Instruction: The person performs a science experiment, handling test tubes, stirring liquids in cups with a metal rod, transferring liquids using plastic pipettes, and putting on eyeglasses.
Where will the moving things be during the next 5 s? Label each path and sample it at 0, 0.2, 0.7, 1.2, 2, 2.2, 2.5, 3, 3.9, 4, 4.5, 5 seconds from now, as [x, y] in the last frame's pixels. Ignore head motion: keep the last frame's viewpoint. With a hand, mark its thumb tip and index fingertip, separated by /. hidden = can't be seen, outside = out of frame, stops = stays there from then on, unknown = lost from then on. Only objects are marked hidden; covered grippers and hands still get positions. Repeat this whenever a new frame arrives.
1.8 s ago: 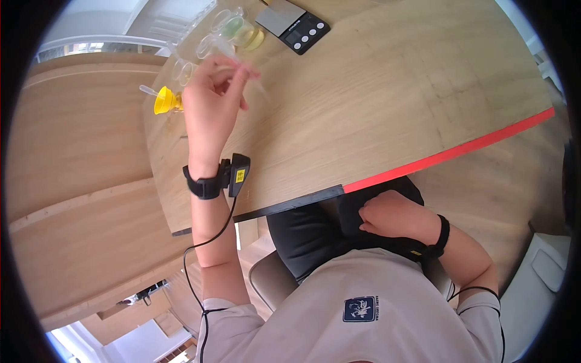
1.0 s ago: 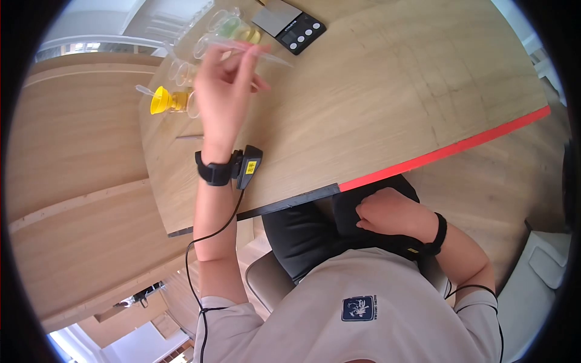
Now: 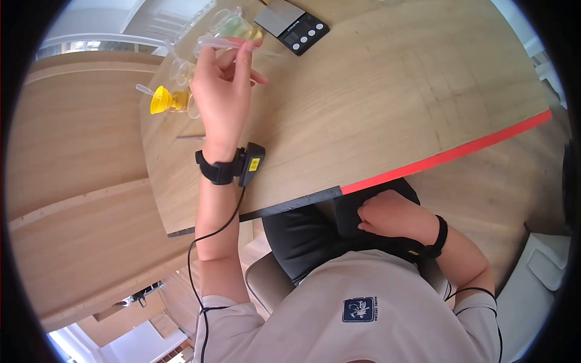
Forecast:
clear plastic pipette: [240, 46] [217, 52] [233, 48] [229, 80] [220, 75] [224, 84] [235, 65] [231, 63] [244, 52] [243, 53] [338, 181] [274, 72]
left hand: [248, 44]/[241, 44] [229, 51]/[224, 53] [242, 45]/[236, 47] [239, 79]/[232, 81] [233, 72]/[227, 79] [234, 84]/[225, 89] [240, 66]/[233, 67] [238, 63]/[231, 66] [249, 54]/[243, 55] [251, 55]/[247, 56] [329, 191]/[331, 173] [178, 337]/[193, 341]

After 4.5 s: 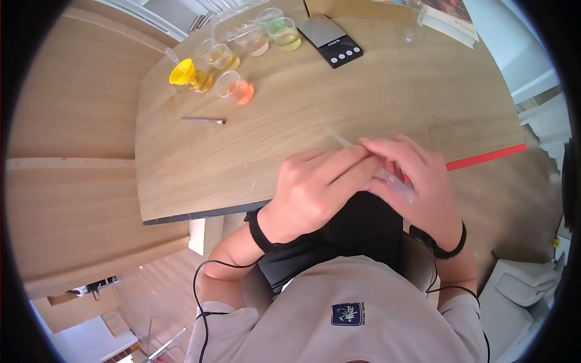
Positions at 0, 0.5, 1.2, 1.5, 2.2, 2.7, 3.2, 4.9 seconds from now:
clear plastic pipette: [376, 169] [328, 74] [360, 62] [389, 104] [358, 84] [337, 73] [389, 131] [369, 121]
left hand: [362, 179]/[372, 160] [206, 326]/[230, 329] [98, 333]/[97, 324] outside/[140, 354] unknown
right hand: [362, 183]/[365, 141] [327, 80]/[327, 69] [359, 63]/[366, 57] [385, 109]/[393, 106] unknown

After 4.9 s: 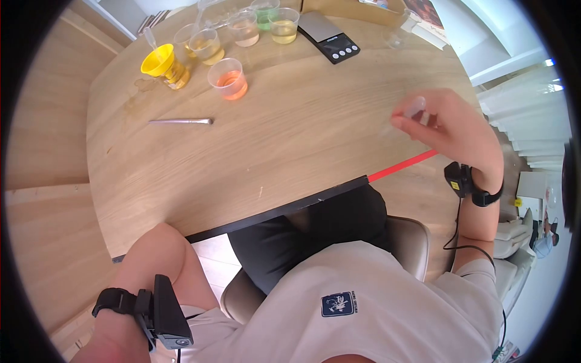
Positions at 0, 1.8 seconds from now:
clear plastic pipette: [404, 115] [383, 111]
right hand: [401, 121]/[404, 121] [375, 118]/[368, 111]

